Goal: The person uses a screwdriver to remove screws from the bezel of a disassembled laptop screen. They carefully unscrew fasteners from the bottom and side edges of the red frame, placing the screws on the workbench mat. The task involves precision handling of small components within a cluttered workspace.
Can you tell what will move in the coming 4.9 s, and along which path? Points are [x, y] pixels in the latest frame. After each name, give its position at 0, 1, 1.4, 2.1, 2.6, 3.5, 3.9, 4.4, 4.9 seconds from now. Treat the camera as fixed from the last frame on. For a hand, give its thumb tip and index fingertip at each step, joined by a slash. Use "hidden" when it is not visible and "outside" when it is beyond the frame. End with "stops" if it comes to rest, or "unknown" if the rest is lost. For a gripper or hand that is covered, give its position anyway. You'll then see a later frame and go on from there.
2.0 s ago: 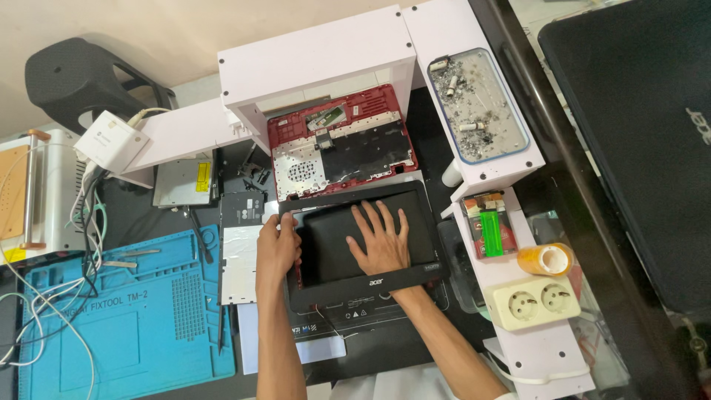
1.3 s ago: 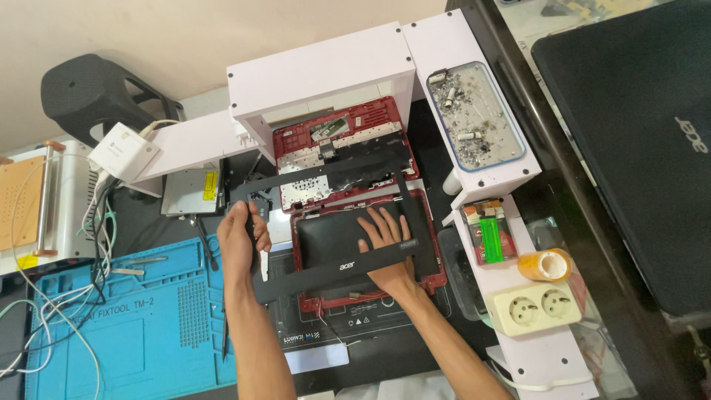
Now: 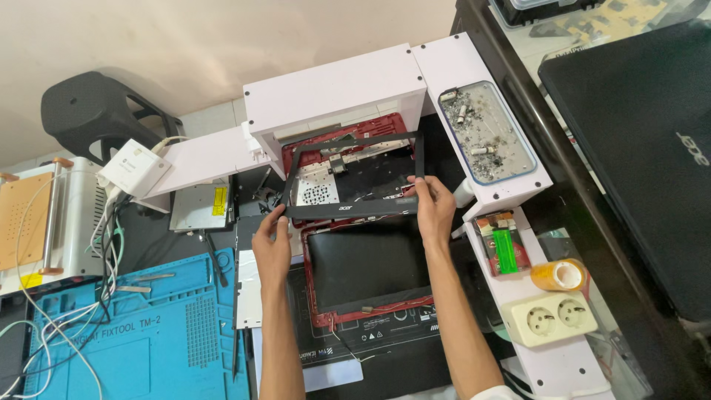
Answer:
small metal laptop hinge: [267, 200] [267, 200] [267, 200] [267, 200] [267, 200] [271, 191] [267, 207] [372, 260] [376, 269]
left hand: [283, 219]/[282, 207] [297, 223]/[289, 207] [316, 288]/[313, 272] [320, 290]/[319, 277] [320, 288]/[320, 276] [279, 194]/[275, 189] [285, 213]/[283, 208] [361, 282]/[367, 267] [361, 274]/[365, 265]
right hand: [419, 179]/[410, 179] [411, 196]/[416, 182] [382, 283]/[381, 267] [372, 298]/[373, 276] [368, 294]/[369, 269] [369, 295]/[370, 268] [369, 290]/[370, 268] [378, 266]/[379, 241] [386, 269]/[384, 254]

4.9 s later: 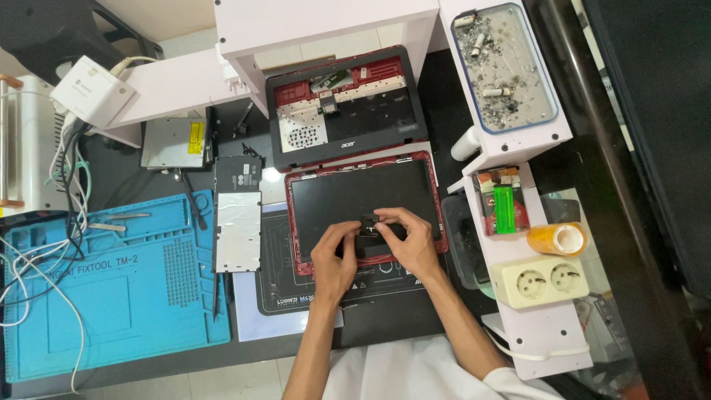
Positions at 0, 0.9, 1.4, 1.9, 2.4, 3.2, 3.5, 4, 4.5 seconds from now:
small metal laptop hinge: [369, 226] [362, 240] [349, 256] [343, 260] [331, 265] [310, 278] [308, 275] [312, 266] [306, 263]
left hand: [352, 231]/[357, 221] [359, 259]/[360, 250] [344, 266]/[350, 262] [337, 266]/[346, 274] [321, 277]/[326, 266] [313, 290]/[308, 280] [304, 288]/[304, 277] [306, 286]/[310, 273] [301, 285]/[306, 269]
right hand: [379, 226]/[378, 210] [366, 246]/[362, 227] [358, 251]/[354, 238] [353, 256]/[355, 239] [344, 260]/[341, 251] [320, 271]/[317, 254] [318, 270]/[313, 253] [327, 267]/[320, 255] [327, 278]/[328, 267]

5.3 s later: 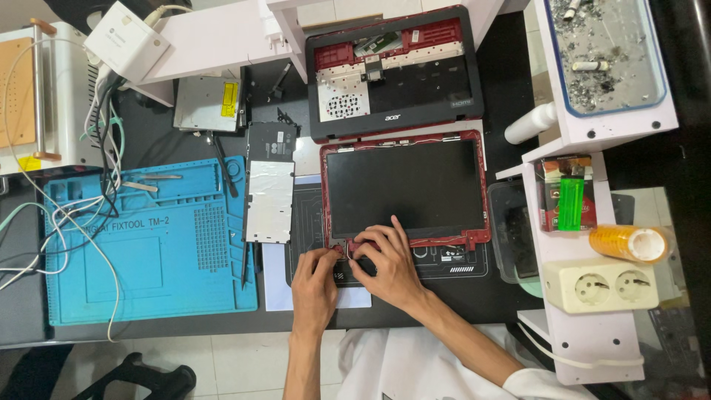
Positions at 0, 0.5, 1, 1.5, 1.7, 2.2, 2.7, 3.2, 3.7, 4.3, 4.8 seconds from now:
left hand: [329, 267]/[337, 253] [328, 266]/[337, 253] [318, 263]/[331, 241] [323, 261]/[333, 242] [323, 259]/[332, 242] [330, 251]/[336, 237] [331, 248]/[333, 232] [329, 247]/[330, 231] [331, 246]/[327, 230] [333, 246]/[329, 230] [332, 251]/[344, 229]
right hand: [352, 263]/[357, 257] [352, 263]/[344, 247] [354, 263]/[344, 246] [367, 254]/[345, 246] [371, 253]/[345, 246] [371, 248]/[347, 244] [370, 247]/[348, 243] [368, 245]/[349, 241] [421, 248]/[413, 232] [432, 244]/[428, 230] [434, 238]/[443, 217]

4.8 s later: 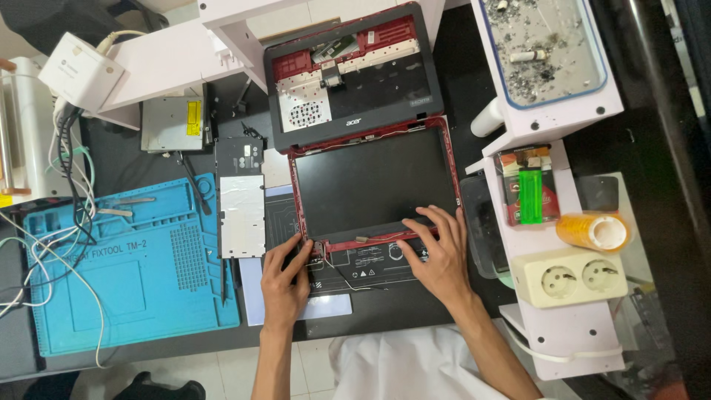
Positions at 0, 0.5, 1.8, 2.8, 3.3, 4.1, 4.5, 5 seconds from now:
left hand: [303, 265]/[311, 242] [303, 260]/[304, 249] [310, 268]/[306, 250] [305, 265]/[306, 250] [305, 264]/[306, 249] [313, 272]/[304, 256] [299, 266]/[304, 252] [287, 275]/[304, 253]
right hand: [402, 244]/[408, 222] [400, 244]/[416, 225] [402, 249]/[417, 232] [402, 249]/[418, 232] [401, 249]/[415, 234] [327, 267]/[322, 248] [329, 261]/[323, 249] [330, 259]/[323, 249]

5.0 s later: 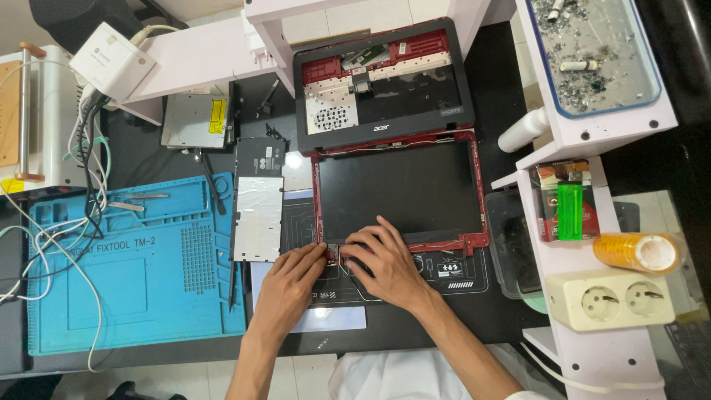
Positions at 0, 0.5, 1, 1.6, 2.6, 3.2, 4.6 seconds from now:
left hand: [303, 279]/[322, 257] [309, 277]/[320, 261] [311, 276]/[330, 249] [309, 278]/[332, 251] [324, 273]/[324, 257] [318, 268]/[320, 252] [275, 249]/[225, 238]
right hand: [349, 265]/[343, 254] [356, 272]/[342, 269] [357, 274]/[348, 275] [348, 269]/[349, 263] [346, 267]/[337, 255] stops

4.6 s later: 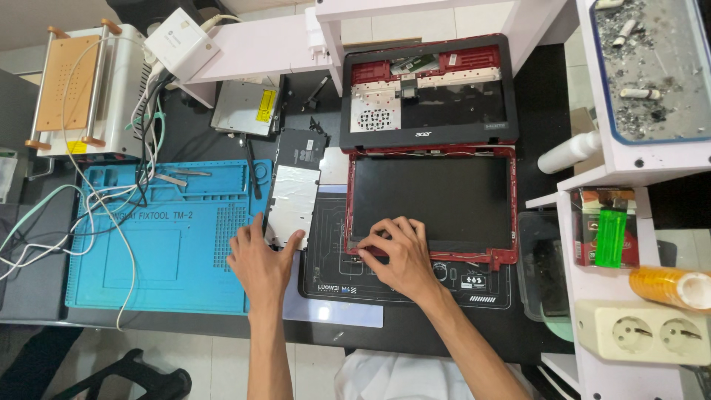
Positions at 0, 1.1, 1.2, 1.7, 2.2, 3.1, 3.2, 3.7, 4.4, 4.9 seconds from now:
small metal laptop hinge: [353, 246] [354, 247] [352, 245] [352, 245] [354, 244] [397, 186] [400, 181] [419, 175] [443, 142] [444, 146]
flat black and silver laptop battery: [293, 190] [240, 209] stops
black precision screwdriver: hidden [274, 217] [274, 217] [274, 215] [273, 216] [354, 186] [360, 178] [378, 172] [390, 136] [392, 137]
left hand: [304, 234]/[258, 216] [259, 250]/[251, 249] [271, 250]/[261, 247] [273, 245]/[266, 255] [262, 253]/[256, 252] [340, 187]/[342, 179] [345, 181]/[347, 173] [367, 171]/[369, 163] [383, 140]/[381, 122] [380, 141]/[381, 123]
right hand: [361, 256]/[363, 250] [361, 256]/[363, 249] [360, 256]/[362, 249] [361, 255]/[363, 249] [361, 255]/[363, 250] [407, 192]/[409, 182] [408, 187]/[410, 176] [427, 181]/[427, 167] [455, 153]/[460, 135] [456, 154]/[461, 137]

